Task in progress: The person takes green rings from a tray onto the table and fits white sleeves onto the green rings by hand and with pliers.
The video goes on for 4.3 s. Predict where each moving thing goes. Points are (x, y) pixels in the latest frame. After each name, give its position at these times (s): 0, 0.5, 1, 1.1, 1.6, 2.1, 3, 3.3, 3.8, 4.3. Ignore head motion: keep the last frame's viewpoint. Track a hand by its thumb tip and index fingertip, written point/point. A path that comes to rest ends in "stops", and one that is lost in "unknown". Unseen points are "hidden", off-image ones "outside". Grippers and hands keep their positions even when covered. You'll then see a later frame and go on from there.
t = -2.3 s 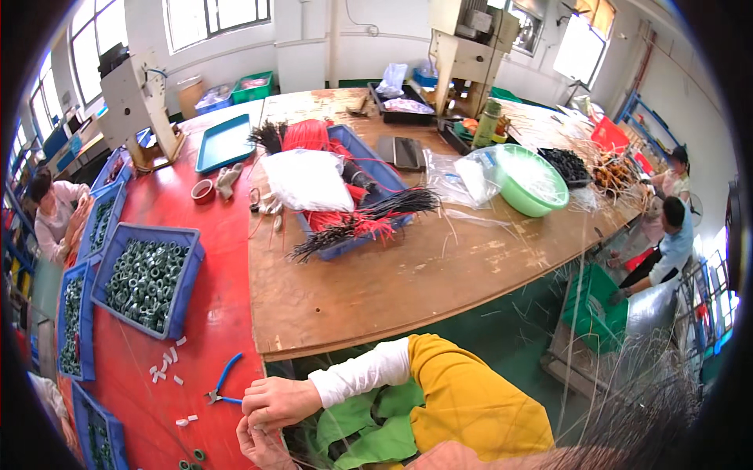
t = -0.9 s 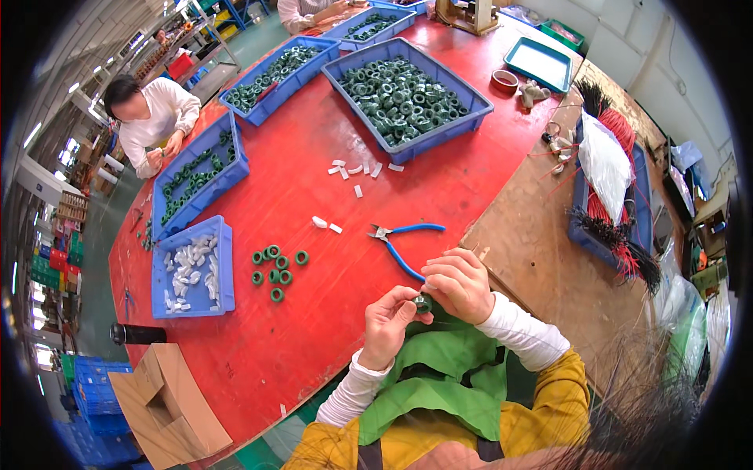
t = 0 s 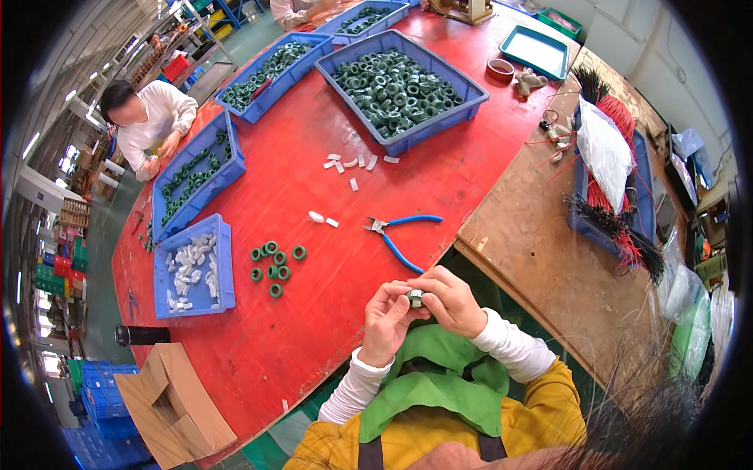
green ring: (415, 298) (413, 294) (406, 287) (404, 285) (402, 288) (406, 302) (400, 293) (402, 296) (400, 287) (406, 297)
white sleeve strip: (415, 301) (412, 306) (410, 302) (415, 304) (415, 284) (410, 280) (398, 301) (403, 302) (414, 311) (417, 270)
left hand: (403, 296)/(408, 288) (401, 295)/(412, 283) (396, 287)/(402, 277) (393, 285)/(397, 276) (393, 288)/(396, 280) (395, 300)/(403, 292) (392, 298)/(398, 283) (395, 297)/(400, 282) (388, 286)/(392, 279) (401, 299)/(404, 290)
right hand: (427, 296)/(417, 278) (426, 292)/(423, 276) (418, 312)/(421, 305) (415, 303)/(421, 294) (419, 288)/(427, 278) (410, 284)/(417, 275) (411, 303)/(412, 290) (410, 306)/(410, 291) (412, 312)/(418, 304) (416, 273)/(422, 261)

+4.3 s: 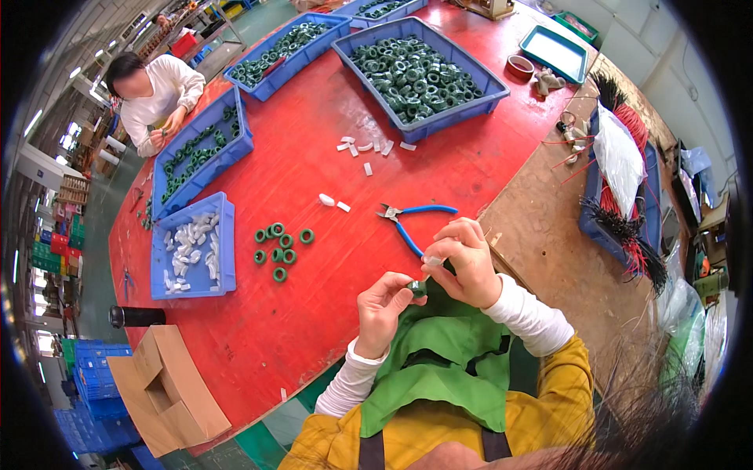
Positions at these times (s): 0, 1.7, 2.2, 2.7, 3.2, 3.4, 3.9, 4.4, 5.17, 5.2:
white sleeve strip: (433, 261) (409, 297) (418, 311) (430, 306) (433, 262) (426, 271) (427, 274) (425, 280) (416, 298) (418, 298)
right hand: (431, 264)/(439, 252) (429, 292)/(423, 272) (430, 303)/(426, 299) (431, 303)/(434, 301) (430, 265)/(435, 257) (425, 276)/(429, 266) (426, 282)/(420, 267) (432, 276)/(425, 273) (434, 296)/(436, 279) (434, 301)/(435, 283)

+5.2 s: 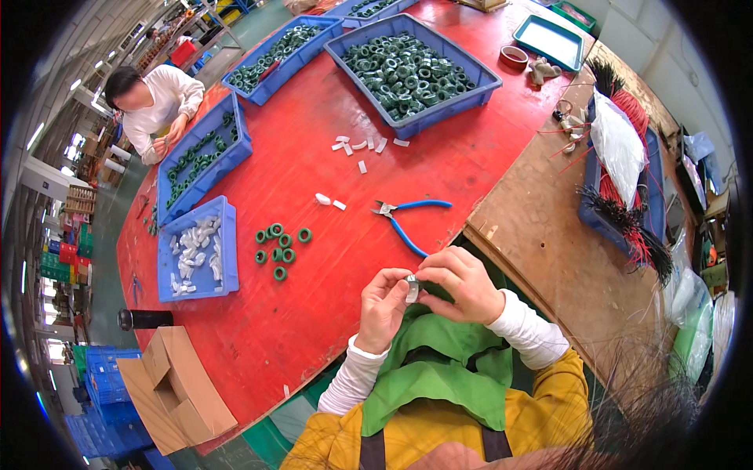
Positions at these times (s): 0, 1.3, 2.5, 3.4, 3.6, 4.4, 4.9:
white sleeve strip: (412, 294) (432, 256) (409, 297) (424, 300) (430, 283) (415, 262) (411, 273)
left hand: (404, 281)/(410, 274) (401, 282)/(406, 274) (402, 287)/(407, 277) (398, 274)/(402, 267) (403, 277)/(405, 269) (409, 294)/(416, 281) (407, 298)/(416, 290)
right hand: (428, 296)/(427, 277) (430, 262)/(437, 251) (423, 289)/(418, 281) (424, 301)/(432, 295) (432, 283)/(440, 275) (414, 254)/(416, 258) (415, 273)/(419, 266)

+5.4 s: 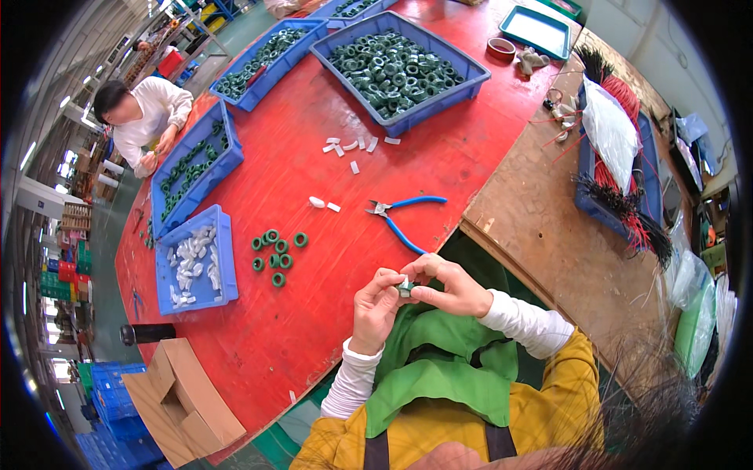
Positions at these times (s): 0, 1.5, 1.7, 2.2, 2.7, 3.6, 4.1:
green ring: (406, 289) (405, 274) (407, 274) (412, 287) (415, 305) (391, 306) (391, 309)
white sleeve strip: (405, 283) (421, 310) (420, 312) (429, 248) (416, 274) (405, 286) (406, 289)
left hand: (395, 289)/(405, 278) (395, 277)/(395, 269) (396, 278)/(397, 270) (412, 293)/(410, 285) (411, 309)/(416, 296) (377, 304)/(392, 293) (378, 305)/(392, 298)
right hand: (416, 288)/(413, 280) (415, 317)/(422, 303) (417, 316)/(423, 307) (427, 255)/(431, 251) (416, 263)/(416, 273) (423, 296)/(402, 272) (422, 292)/(404, 275)

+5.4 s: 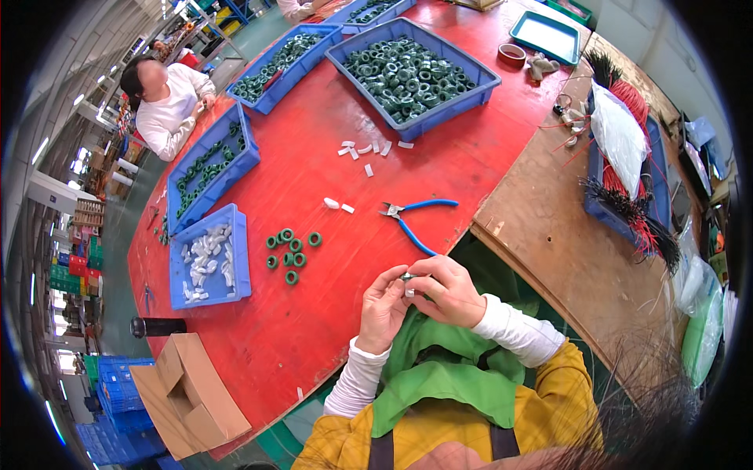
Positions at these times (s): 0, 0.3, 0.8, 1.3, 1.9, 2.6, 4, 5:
green ring: (407, 280) (407, 276) (414, 262) (419, 279) (425, 290) (426, 291) (416, 281) (417, 283)
white sleeve strip: (409, 293) (411, 289) (413, 281) (422, 256) (423, 273) (424, 278) (415, 283) hidden
left hand: (397, 282)/(405, 266) (401, 278)/(407, 268) (405, 268)/(407, 259) (414, 280)/(416, 272) (420, 293)/(421, 288) (419, 291)/(423, 284) (403, 277)/(413, 268) (407, 280)/(417, 272)
right hand: (419, 294)/(416, 281) (417, 293)/(415, 284) (419, 289)/(421, 286) (428, 264)/(432, 256) (425, 274)/(423, 268) (428, 277)/(424, 272) (422, 295)/(422, 274) (420, 292)/(421, 279)

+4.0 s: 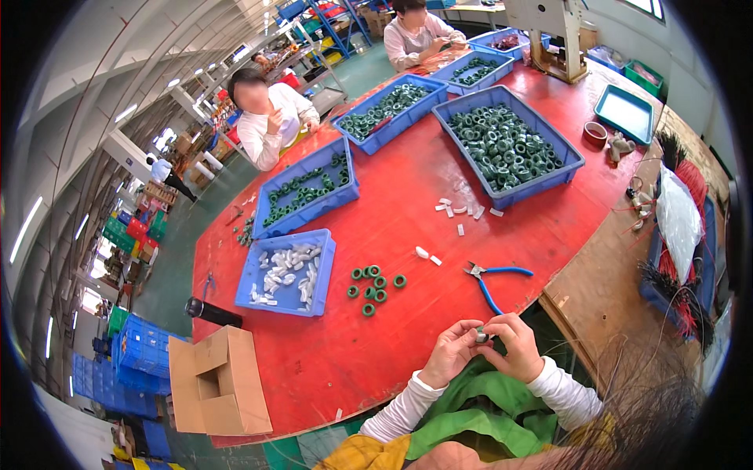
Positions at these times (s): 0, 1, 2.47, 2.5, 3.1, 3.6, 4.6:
green ring: (482, 336) (482, 338) (461, 323) (461, 322) (471, 331) (469, 339) (459, 327)
white sleeve strip: (481, 337) hidden (470, 335) (470, 332) (477, 314) (471, 330) (460, 337)
left hand: (471, 331)/(482, 324) (473, 334)/(484, 329) (451, 324)/(453, 317) (452, 323)/(454, 316) (466, 331)/(469, 326) (461, 336)/(467, 333) (452, 329)/(458, 322)
right hand: (485, 349)/(491, 329) (483, 346)/(488, 334) (475, 335)/(474, 327) (477, 331)/(476, 323) (480, 316)/(484, 308) (473, 328)/(471, 328) (468, 343)/(470, 327)

